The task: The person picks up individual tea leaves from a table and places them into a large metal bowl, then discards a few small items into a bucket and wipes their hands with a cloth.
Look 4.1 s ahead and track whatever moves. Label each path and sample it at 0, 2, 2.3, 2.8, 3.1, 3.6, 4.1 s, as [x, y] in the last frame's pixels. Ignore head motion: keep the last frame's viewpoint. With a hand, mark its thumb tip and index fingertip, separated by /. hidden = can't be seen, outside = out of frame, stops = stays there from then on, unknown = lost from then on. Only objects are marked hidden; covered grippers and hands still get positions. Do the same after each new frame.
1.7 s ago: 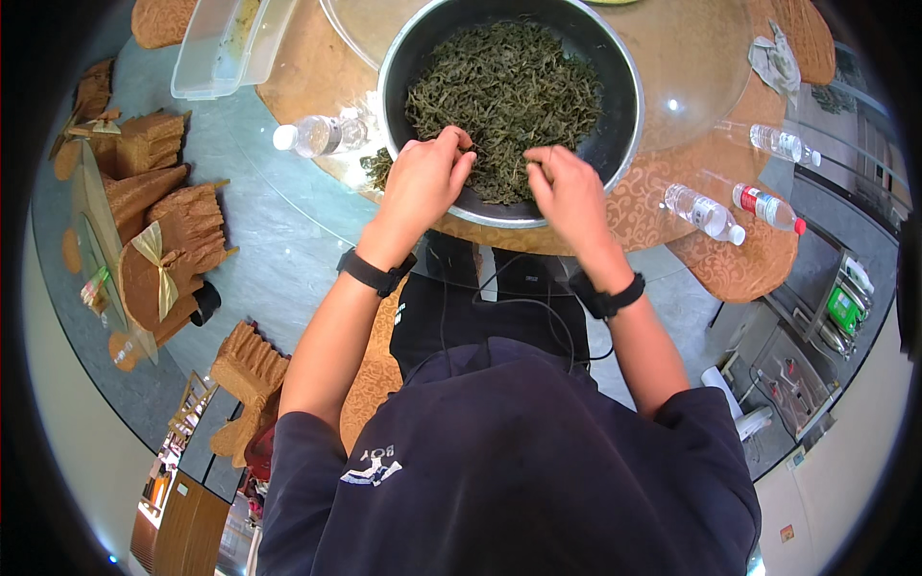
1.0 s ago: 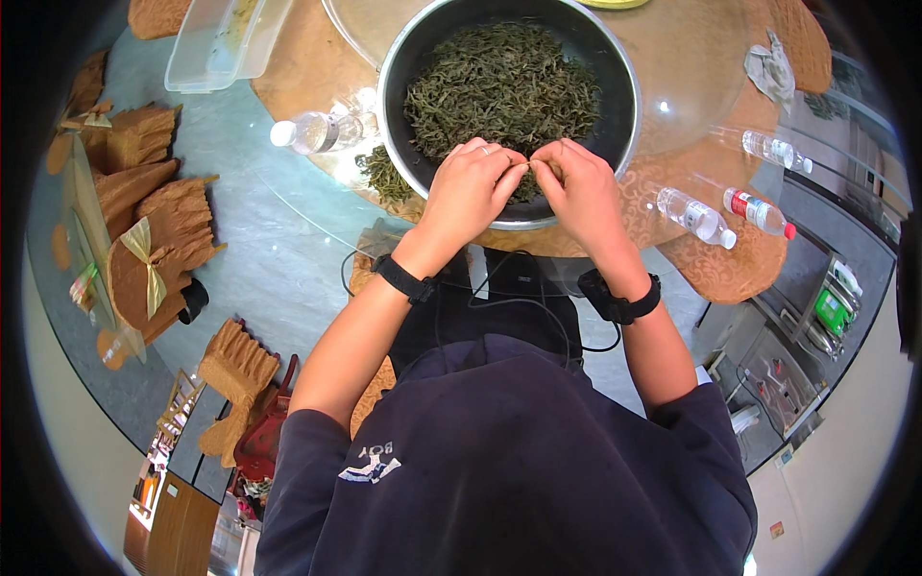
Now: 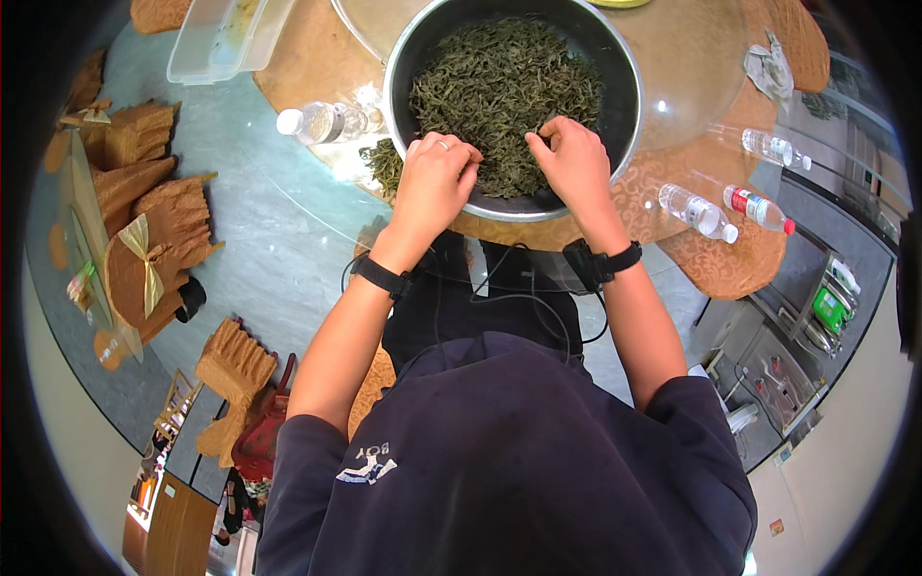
left hand: [470, 166]/[473, 160] [503, 153]/[505, 126] [497, 191]/[515, 179] [449, 143]/[469, 136] [450, 140]/[468, 136] [480, 138]/[493, 124] [523, 141]/[525, 125]
right hand: [535, 139]/[548, 139] [517, 202]/[524, 203] [557, 146]/[559, 139] [520, 127]/[521, 117] [510, 132]/[520, 126] [525, 126]/[525, 122] [530, 133]/[522, 133]

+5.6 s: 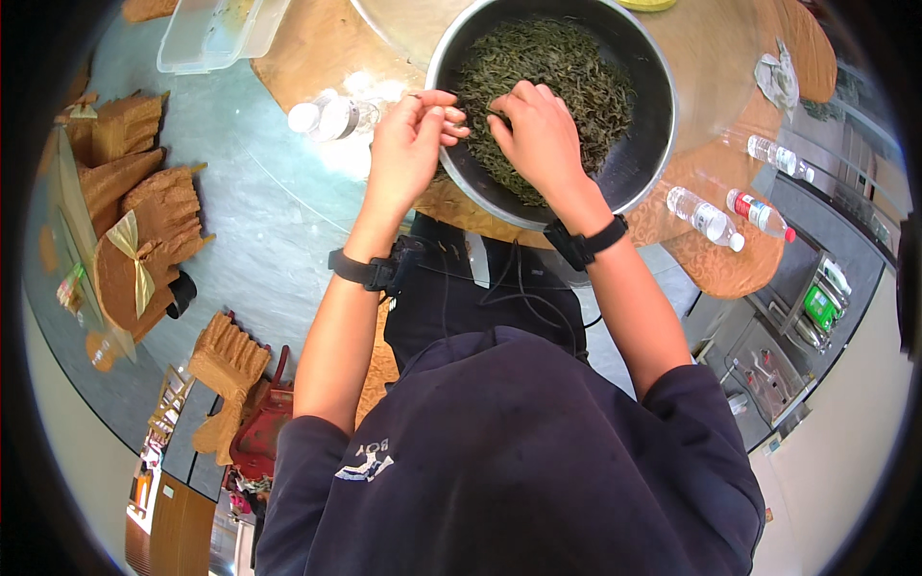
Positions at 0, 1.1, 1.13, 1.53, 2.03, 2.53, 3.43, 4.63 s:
left hand: [437, 108]/[450, 100] [480, 135]/[497, 121] [480, 134]/[497, 120] [471, 127]/[487, 112] [469, 130]/[486, 117] [471, 133]/[489, 121] [469, 128]/[489, 117] [495, 146]/[518, 134]
right hand: [495, 119]/[499, 114] [558, 174]/[556, 120] [562, 165]/[559, 121] [602, 103]/[601, 78] [535, 182]/[506, 153] [523, 144]/[513, 130] [627, 116]/[626, 91] [590, 178]/[594, 178]

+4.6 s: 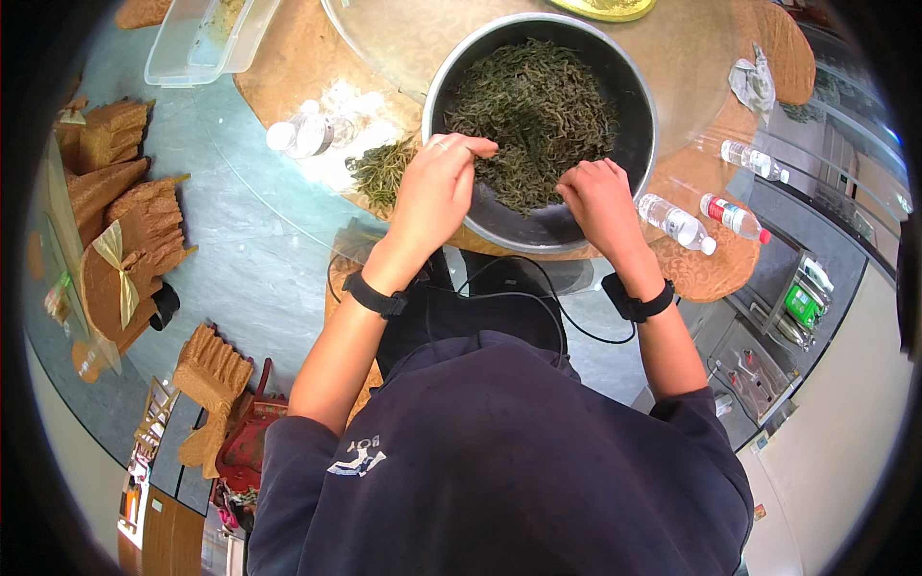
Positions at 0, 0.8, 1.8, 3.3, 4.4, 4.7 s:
bunch of tea stems and leaf scraps: [380, 174] [380, 174] [380, 174] [409, 188] [534, 273] [594, 318]
left hand: [465, 160]/[487, 147] [538, 211]/[534, 204] [514, 194]/[509, 188] [410, 192]/[418, 158] [539, 269]/[534, 258] [596, 318]/[596, 305]
right hand: [560, 188]/[564, 187] [552, 204]/[558, 203] [535, 216]/[545, 217] [412, 202]/[411, 168] [551, 284]/[545, 258] [574, 326]/[588, 292]

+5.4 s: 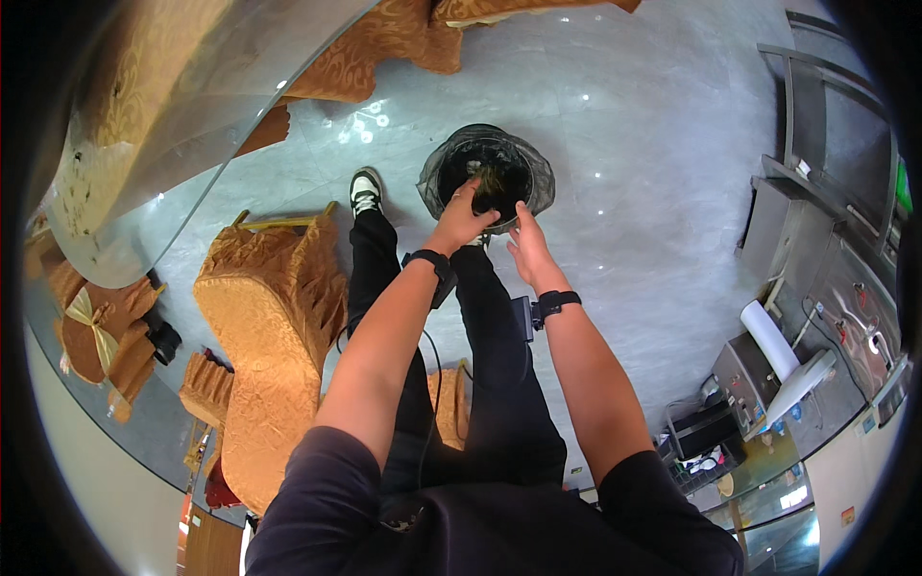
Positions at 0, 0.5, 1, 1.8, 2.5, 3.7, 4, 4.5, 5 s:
left hand: [492, 210]/[477, 179] [477, 198]/[466, 186] [479, 240]/[477, 237] [83, 214]/[75, 205] [87, 154]/[74, 124] [106, 216]/[94, 192] [127, 198]/[113, 170] [238, 142]/[209, 92] [281, 127]/[244, 75]
right hand: [514, 203]/[514, 211] [496, 219]/[495, 207] [512, 255]/[512, 233] [173, 100]/[182, 41] [98, 165]/[89, 124] [106, 209]/[93, 184] [138, 192]/[125, 160] [263, 141]/[201, 96] [303, 134]/[246, 82]

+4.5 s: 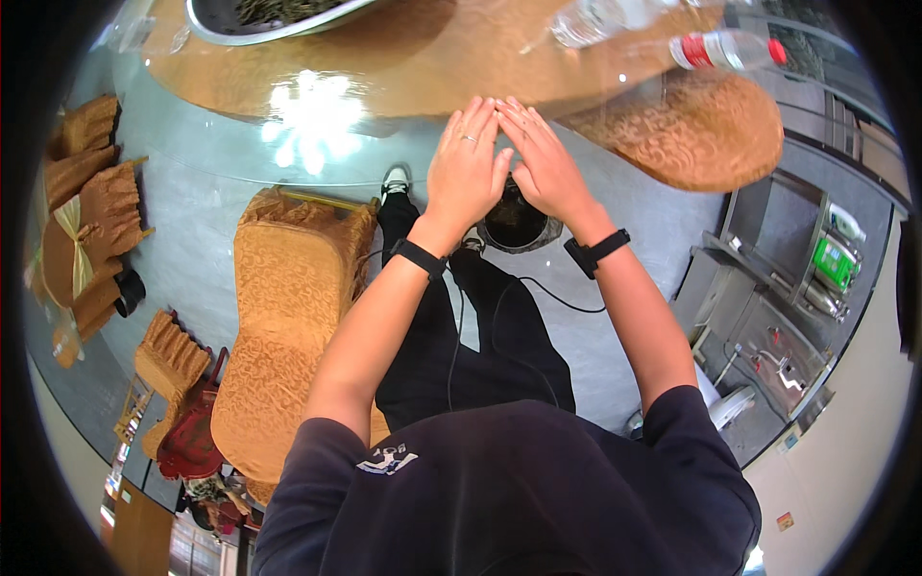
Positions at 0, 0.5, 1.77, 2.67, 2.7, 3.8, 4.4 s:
left hand: [503, 151]/[496, 111] [531, 160]/[521, 120] [553, 207]/[559, 170] [503, 187]/[503, 152] [522, 198]/[527, 162] [321, 109]/[319, 102] outside
right hand: [520, 160]/[499, 113] [536, 168]/[524, 127] [571, 222]/[561, 174] [555, 237]/[550, 213] [556, 239]/[552, 216] [486, 166]/[481, 126] [460, 154]/[463, 103]

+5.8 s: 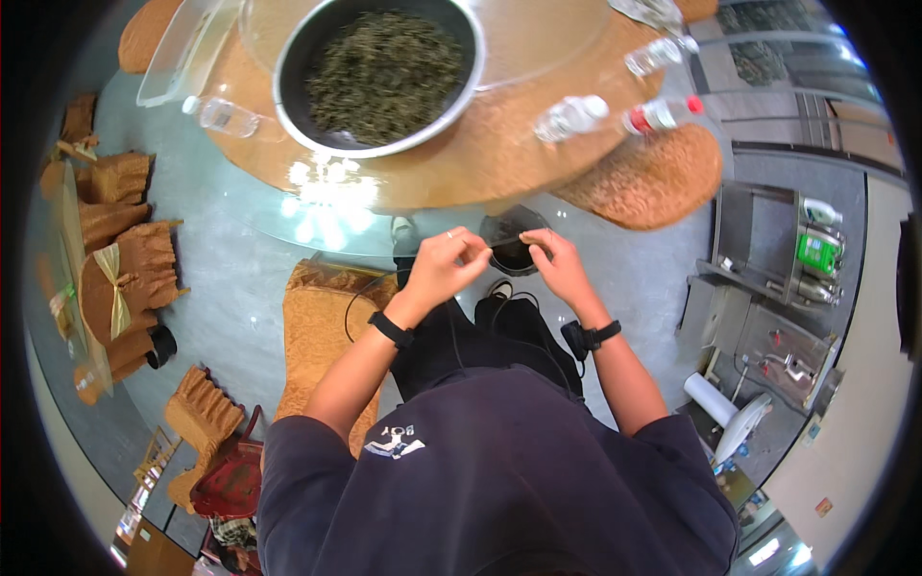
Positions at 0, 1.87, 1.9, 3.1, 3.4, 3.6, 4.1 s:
grey-white cloth: [648, 12] [648, 12] [648, 12] [747, 286] [747, 354] [751, 384] [757, 422]
left hand: [486, 255]/[478, 254] [388, 137]/[400, 145] [388, 151]/[400, 158] [684, 256]/[682, 249] [721, 325]/[718, 320] [731, 368]/[733, 361] [740, 410]/[743, 406]
right hand: [530, 249]/[523, 237] [723, 120]/[720, 115] [716, 105]/[712, 99] [753, 277]/[751, 270] [747, 355]/[745, 352] [741, 390]/[742, 386] [747, 426]/[749, 424]

